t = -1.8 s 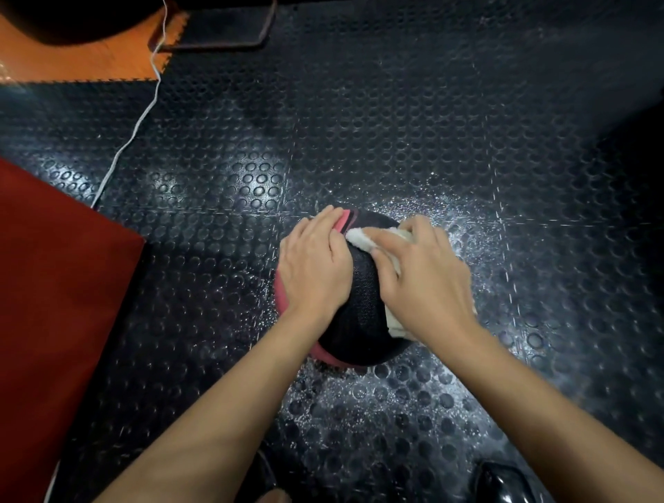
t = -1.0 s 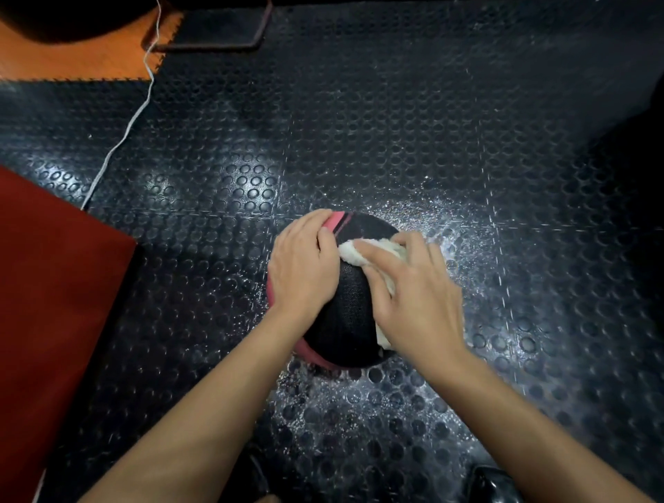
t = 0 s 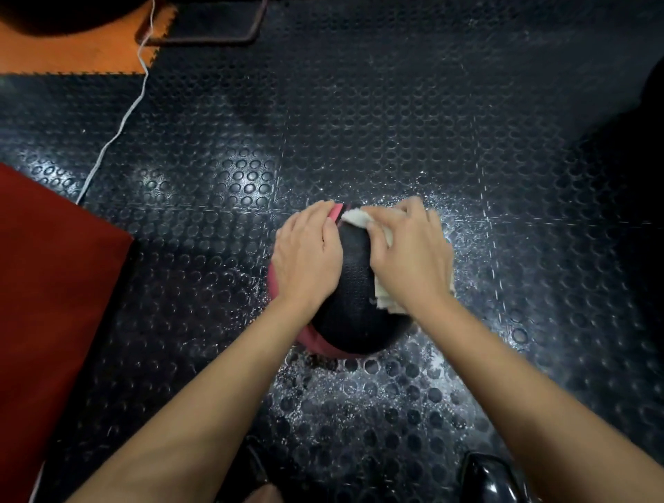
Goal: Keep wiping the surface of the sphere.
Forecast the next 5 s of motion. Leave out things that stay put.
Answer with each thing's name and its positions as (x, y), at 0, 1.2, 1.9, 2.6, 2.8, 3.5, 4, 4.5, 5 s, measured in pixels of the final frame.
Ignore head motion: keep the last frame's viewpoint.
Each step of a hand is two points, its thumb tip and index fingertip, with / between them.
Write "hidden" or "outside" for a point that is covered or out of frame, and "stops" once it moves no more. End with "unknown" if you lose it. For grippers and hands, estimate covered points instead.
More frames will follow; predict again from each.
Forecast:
black and pink medicine ball: (347, 281) (346, 260) (344, 261) (358, 256) (351, 260) (360, 257) (368, 258) stops
white cleaning cloth: (389, 256) (388, 234) (402, 254) (408, 228) (383, 237) (391, 220) (404, 227) (404, 232) (416, 244)
left hand: (324, 214)/(331, 195) (308, 200)/(312, 184) (301, 201)/(305, 185) (387, 274)/(334, 186) (378, 284)/(324, 187) (387, 282)/(335, 183) (395, 280)/(349, 177) (394, 281)/(345, 176) (391, 284)/(353, 177)
right hand: (371, 216)/(363, 202) (375, 215)/(369, 204) (394, 233)/(392, 213) (394, 177)/(387, 171) (361, 226)/(352, 214) (351, 184)/(340, 177) (377, 208)/(362, 199) (376, 220)/(358, 217) (393, 238)/(373, 231)

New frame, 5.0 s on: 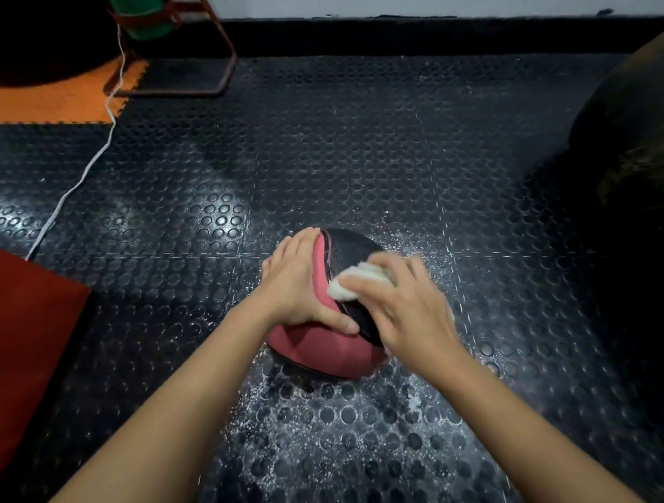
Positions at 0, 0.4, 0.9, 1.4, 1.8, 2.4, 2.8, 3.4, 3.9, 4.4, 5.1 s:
black and pink medicine ball: (334, 304) (338, 309) (338, 308) (335, 308) (337, 309) (324, 311) (315, 312) (319, 324) (318, 320) (303, 333) (308, 338)
white cleaning cloth: (379, 291) (376, 278) (399, 311) (388, 295) (392, 287) (427, 327) (388, 281) (356, 286) (379, 273) (370, 312) (367, 298)
left hand: (358, 331)/(318, 224) (359, 345)/(324, 229) (359, 342)/(324, 228) (363, 344)/(324, 229) (365, 345)/(321, 231) (343, 319)/(313, 237) (299, 243)/(299, 228) (305, 266)/(307, 242) (308, 253)/(307, 236) (282, 257)/(281, 244) (292, 270)/(296, 255)
right hand: (356, 286)/(337, 280) (346, 262)/(329, 256) (345, 259)/(347, 262) (354, 286)/(344, 275) (347, 283)/(338, 270) (417, 296)/(420, 274) (375, 238)/(378, 232) (330, 273)/(332, 264) (358, 248)/(359, 245) (358, 321)/(352, 292) (351, 278)/(330, 262)

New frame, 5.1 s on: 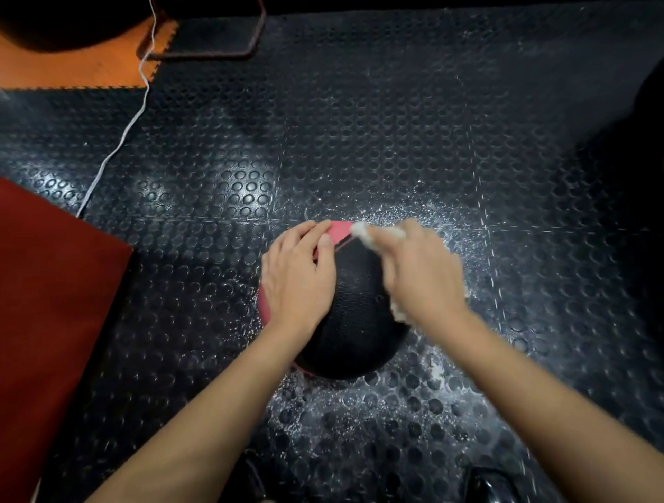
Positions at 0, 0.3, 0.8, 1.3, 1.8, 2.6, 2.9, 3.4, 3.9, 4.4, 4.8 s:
black and pink medicine ball: (337, 300) (341, 301) (342, 303) (325, 300) (318, 304) (321, 299) (319, 301) (323, 298) (324, 299) (321, 294) (319, 296)
white cleaning cloth: (398, 263) (400, 264) (414, 269) (404, 293) (397, 294) (398, 282) (388, 281) (366, 268) (393, 282) (370, 273) (386, 275)
left hand: (323, 233)/(327, 218) (331, 235)/(334, 220) (336, 238)/(341, 220) (313, 229)/(318, 216) (304, 242)/(305, 220) (299, 235)/(304, 216) (295, 244)/(302, 221) (300, 237)/(303, 216) (304, 238)/(305, 217) (295, 230)/(298, 211) (290, 233)/(295, 213)
right hand: (383, 242)/(362, 226) (378, 243)/(361, 224) (393, 230)/(377, 216) (393, 248)/(382, 232) (392, 251)/(380, 232) (387, 245)/(374, 226) (380, 248)/(362, 225) (342, 272)/(320, 252) (379, 231)/(363, 217) (356, 276)/(334, 254) (376, 267)/(361, 243)

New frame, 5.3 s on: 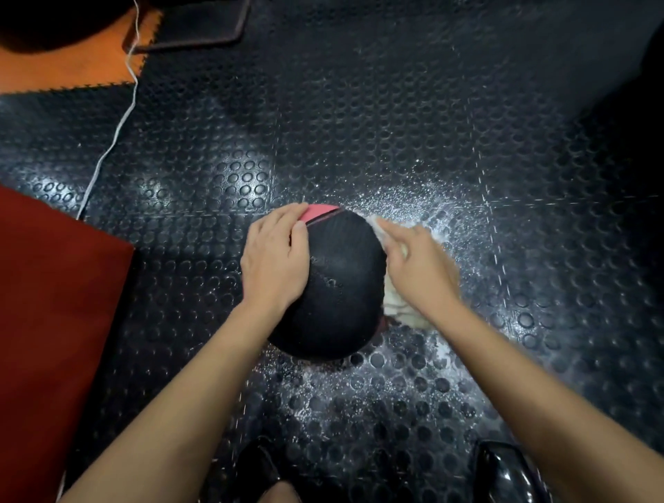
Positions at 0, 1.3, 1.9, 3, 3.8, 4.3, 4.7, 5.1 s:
black and pink medicine ball: (319, 282) (304, 296) (311, 298) (309, 292) (304, 290) (298, 289) (294, 295) (297, 298)
white cleaning cloth: (400, 280) (362, 259) (385, 284) (371, 272) (372, 280) (357, 289) (354, 276) (357, 277)
left hand: (296, 217)/(306, 200) (298, 234)/(298, 214) (328, 242)/(318, 220) (317, 237)/(318, 216) (308, 234)/(311, 214) (285, 232)/(291, 211) (282, 243)/(288, 218) (289, 251)/(294, 226)
right hand: (388, 234)/(378, 212) (339, 250)/(324, 233) (371, 234)/(358, 224) (361, 238)/(346, 221) (371, 250)/(363, 227) (347, 283)/(331, 249) (340, 263)/(324, 237) (338, 238)/(325, 224)

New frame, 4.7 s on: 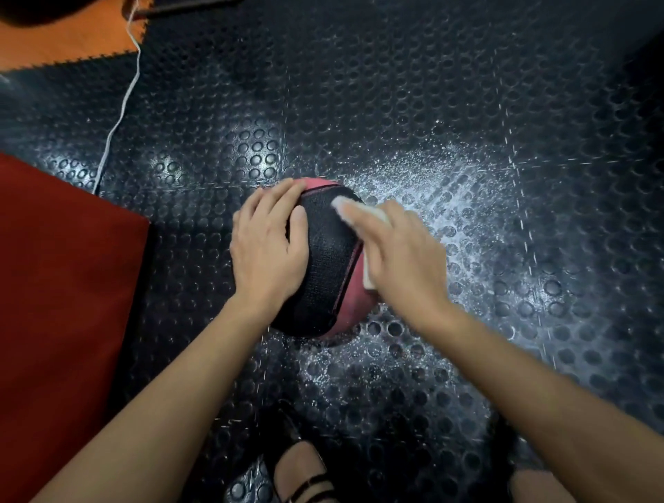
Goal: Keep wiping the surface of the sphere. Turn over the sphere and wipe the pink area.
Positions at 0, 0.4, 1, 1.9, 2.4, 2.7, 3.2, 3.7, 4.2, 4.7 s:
black and pink medicine ball: (310, 258) (314, 262) (313, 260) (311, 255) (313, 260) (312, 256) (327, 252) (320, 248) (350, 240) (333, 257)
white cleaning cloth: (372, 238) (376, 239) (373, 239) (375, 243) (384, 254) (378, 237) (412, 263) (397, 297) (426, 203) (407, 219)
left hand: (297, 204)/(302, 178) (305, 212)/(309, 187) (311, 211)/(315, 187) (329, 194)/(316, 170) (325, 204)/(320, 182) (328, 192)/(322, 176) (299, 162)/(305, 145) (267, 188)/(281, 210) (271, 217)/(288, 220) (301, 186)/(312, 168)
right hand: (359, 224)/(341, 198) (356, 198)/(341, 184) (356, 229)/(336, 207) (367, 238)/(351, 204) (379, 222)/(366, 199) (376, 223)/(357, 201) (414, 222)/(406, 205) (392, 239)/(372, 260) (418, 170)/(426, 150) (393, 181)/(392, 216)

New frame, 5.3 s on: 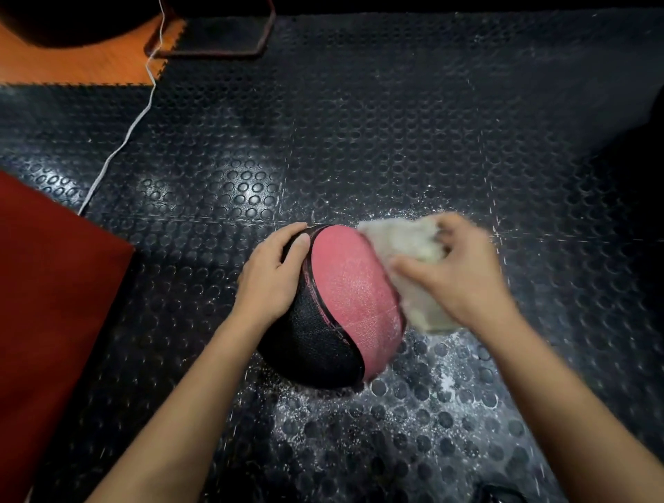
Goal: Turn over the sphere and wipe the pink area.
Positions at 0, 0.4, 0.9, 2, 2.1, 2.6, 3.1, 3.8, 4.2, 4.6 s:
white cleaning cloth: (417, 270) (370, 268) (341, 267) (344, 275) (367, 269) (353, 269) (384, 251) (365, 255) (356, 254) (382, 270)
left hand: (303, 233)/(308, 218) (302, 236)/(309, 219) (305, 237)/(317, 222) (295, 250)/(308, 228) (296, 254)/(308, 231) (315, 264)/(326, 234) (317, 250)/(323, 223) (313, 248)/(318, 221) (310, 251)/(316, 223) (315, 241)/(319, 217)
right hand: (388, 256)/(407, 224) (355, 282)/(348, 245) (325, 277)/(324, 259) (326, 285)/(327, 268) (350, 245)/(351, 235) (339, 265)/(344, 253) (376, 223)/(378, 221) (350, 254)/(352, 245) (340, 252)/(341, 241) (370, 237)/(373, 230)

